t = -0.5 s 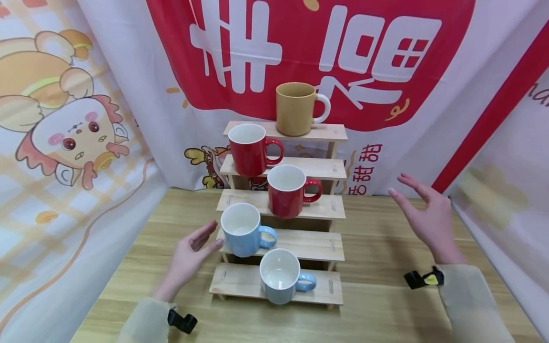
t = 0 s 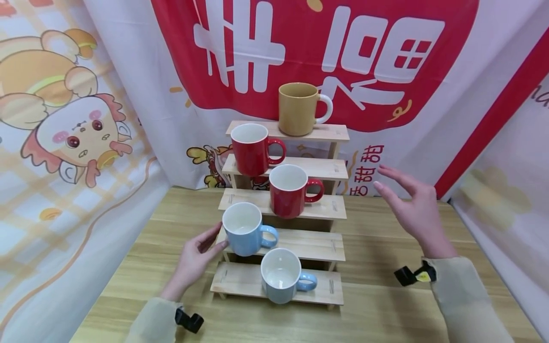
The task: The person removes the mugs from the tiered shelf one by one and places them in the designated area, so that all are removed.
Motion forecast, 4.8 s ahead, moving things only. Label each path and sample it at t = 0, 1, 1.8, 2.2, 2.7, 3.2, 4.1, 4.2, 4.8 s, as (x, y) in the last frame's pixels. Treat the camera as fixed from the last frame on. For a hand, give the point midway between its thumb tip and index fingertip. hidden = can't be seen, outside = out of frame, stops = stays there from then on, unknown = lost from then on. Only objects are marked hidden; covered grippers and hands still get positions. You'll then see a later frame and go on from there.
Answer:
mustard yellow mug with white handle: (298, 110) (298, 110) (298, 110) (298, 109) (298, 109) (300, 109) (332, 110) (339, 111) (381, 113)
right hand: (371, 174) (356, 103) (325, 94) (316, 98) (313, 96) (316, 101) (351, 102) (359, 103) (406, 107)

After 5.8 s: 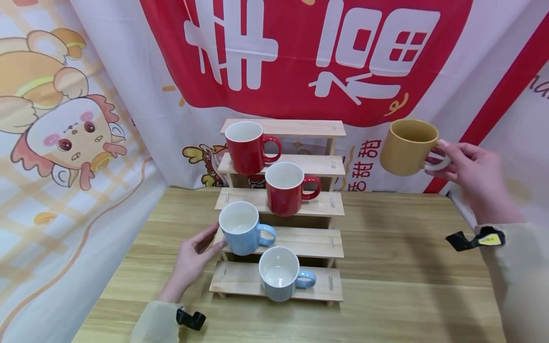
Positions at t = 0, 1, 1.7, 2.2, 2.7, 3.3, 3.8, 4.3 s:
mustard yellow mug with white handle: (409, 147) (393, 192) (375, 205) (365, 203) (364, 201) (363, 202) stops
right hand: (431, 145) (407, 193) (386, 205) (376, 203) (374, 201) (370, 205) (367, 210) (368, 212)

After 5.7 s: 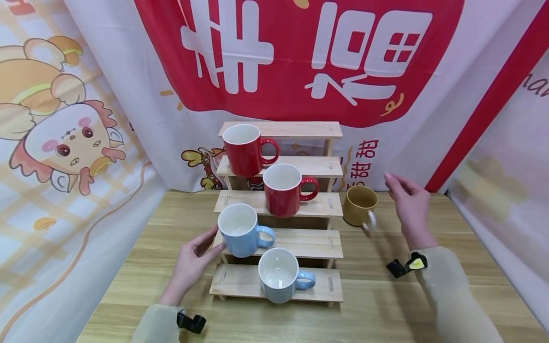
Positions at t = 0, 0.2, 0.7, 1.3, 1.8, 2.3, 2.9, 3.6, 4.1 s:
right hand: (382, 173) (374, 161) (327, 155) (289, 146) (274, 136) (265, 141) (260, 142) stops

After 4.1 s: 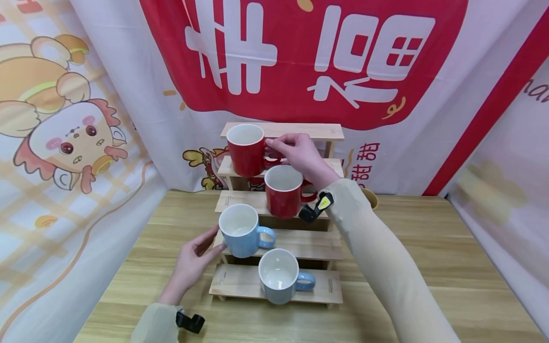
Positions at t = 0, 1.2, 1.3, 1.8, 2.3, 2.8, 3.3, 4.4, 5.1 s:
red mug with white interior: (246, 150) (274, 125) (278, 127) (297, 130) (312, 135) (329, 142) (353, 149) (397, 171) (406, 181)
right hand: (262, 144) (294, 121) (297, 121) (317, 124) (332, 129) (350, 135) (374, 144) (419, 172) (422, 183)

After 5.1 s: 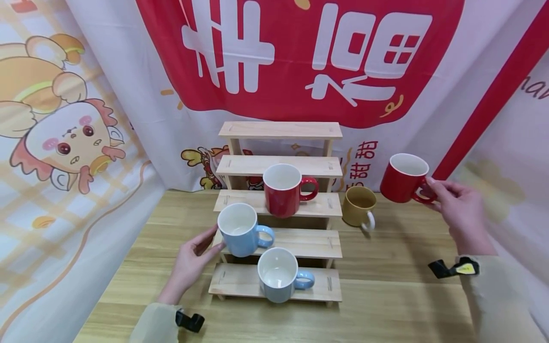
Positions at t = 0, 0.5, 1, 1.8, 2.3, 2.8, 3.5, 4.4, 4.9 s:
red mug with white interior: (404, 178) (399, 184) (387, 191) (386, 201) stops
right hand: (420, 181) (411, 188) (401, 197) (396, 207) (393, 215) (399, 204) (357, 166) (305, 175) (300, 180)

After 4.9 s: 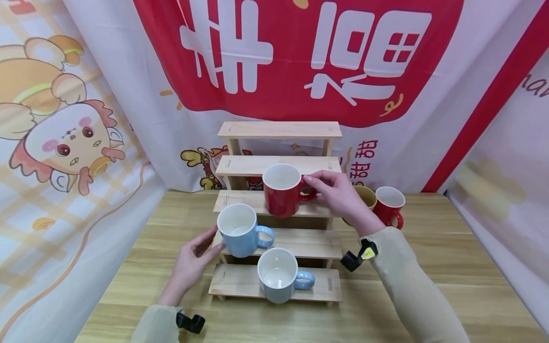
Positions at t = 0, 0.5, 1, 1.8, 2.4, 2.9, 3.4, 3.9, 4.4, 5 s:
red mug with white interior: (282, 190) (289, 189) (320, 192) (371, 191) (401, 192) (416, 198) (433, 201) (437, 203) (424, 203) (417, 206)
right hand: (300, 180) (308, 183) (340, 185) (393, 191) (424, 196) (439, 203) (454, 206) (454, 207) (438, 208) (425, 211)

